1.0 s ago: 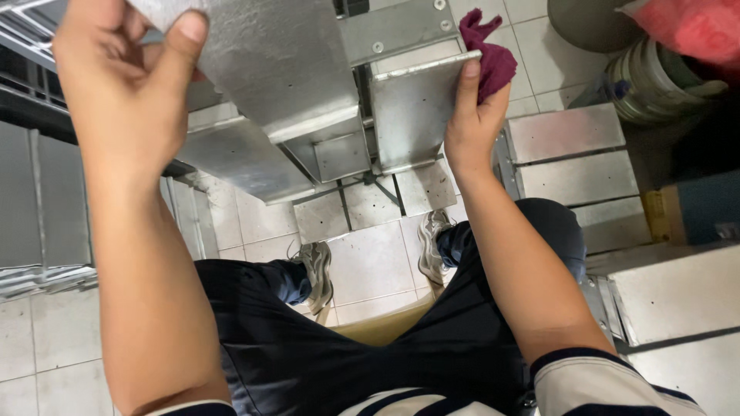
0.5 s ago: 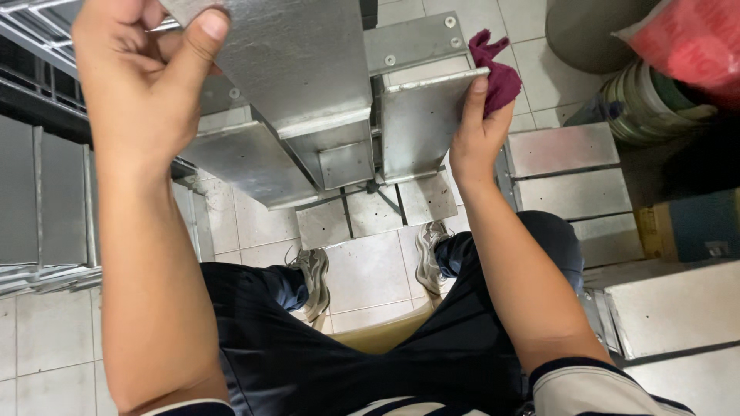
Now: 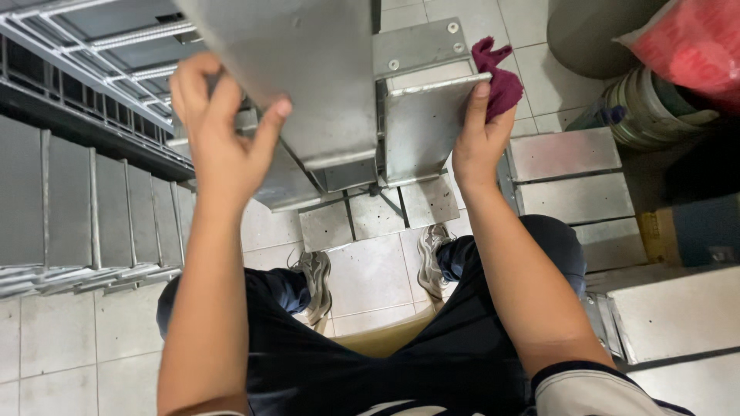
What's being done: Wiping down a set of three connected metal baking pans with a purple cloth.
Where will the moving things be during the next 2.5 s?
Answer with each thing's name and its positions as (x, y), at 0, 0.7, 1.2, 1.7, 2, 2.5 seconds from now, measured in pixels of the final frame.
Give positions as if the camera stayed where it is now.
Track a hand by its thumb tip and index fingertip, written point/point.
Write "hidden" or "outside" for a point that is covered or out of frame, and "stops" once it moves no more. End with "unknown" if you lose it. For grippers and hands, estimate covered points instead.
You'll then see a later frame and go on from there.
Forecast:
purple cloth: (501, 86) (501, 84) (495, 80) (502, 73) (491, 19) (494, 49)
sliding metal pan lid: (306, 69) (343, 118) (337, 149) (347, 145) (350, 152) (346, 157)
set of three connected metal baking pans: (341, 139) (334, 115) (324, 124) (331, 122) (336, 128) (329, 134)
left hand: (285, 100)/(255, 94) (364, 122)/(319, 57) (341, 146)/(318, 104) (353, 143)/(326, 97) (351, 147)/(328, 111) (348, 146)/(327, 112)
right hand: (485, 88)/(478, 94) (485, 89)/(485, 79) (476, 86)/(474, 86) (506, 76)/(490, 63) (484, 44)/(474, 39) (508, 54)/(505, 75)

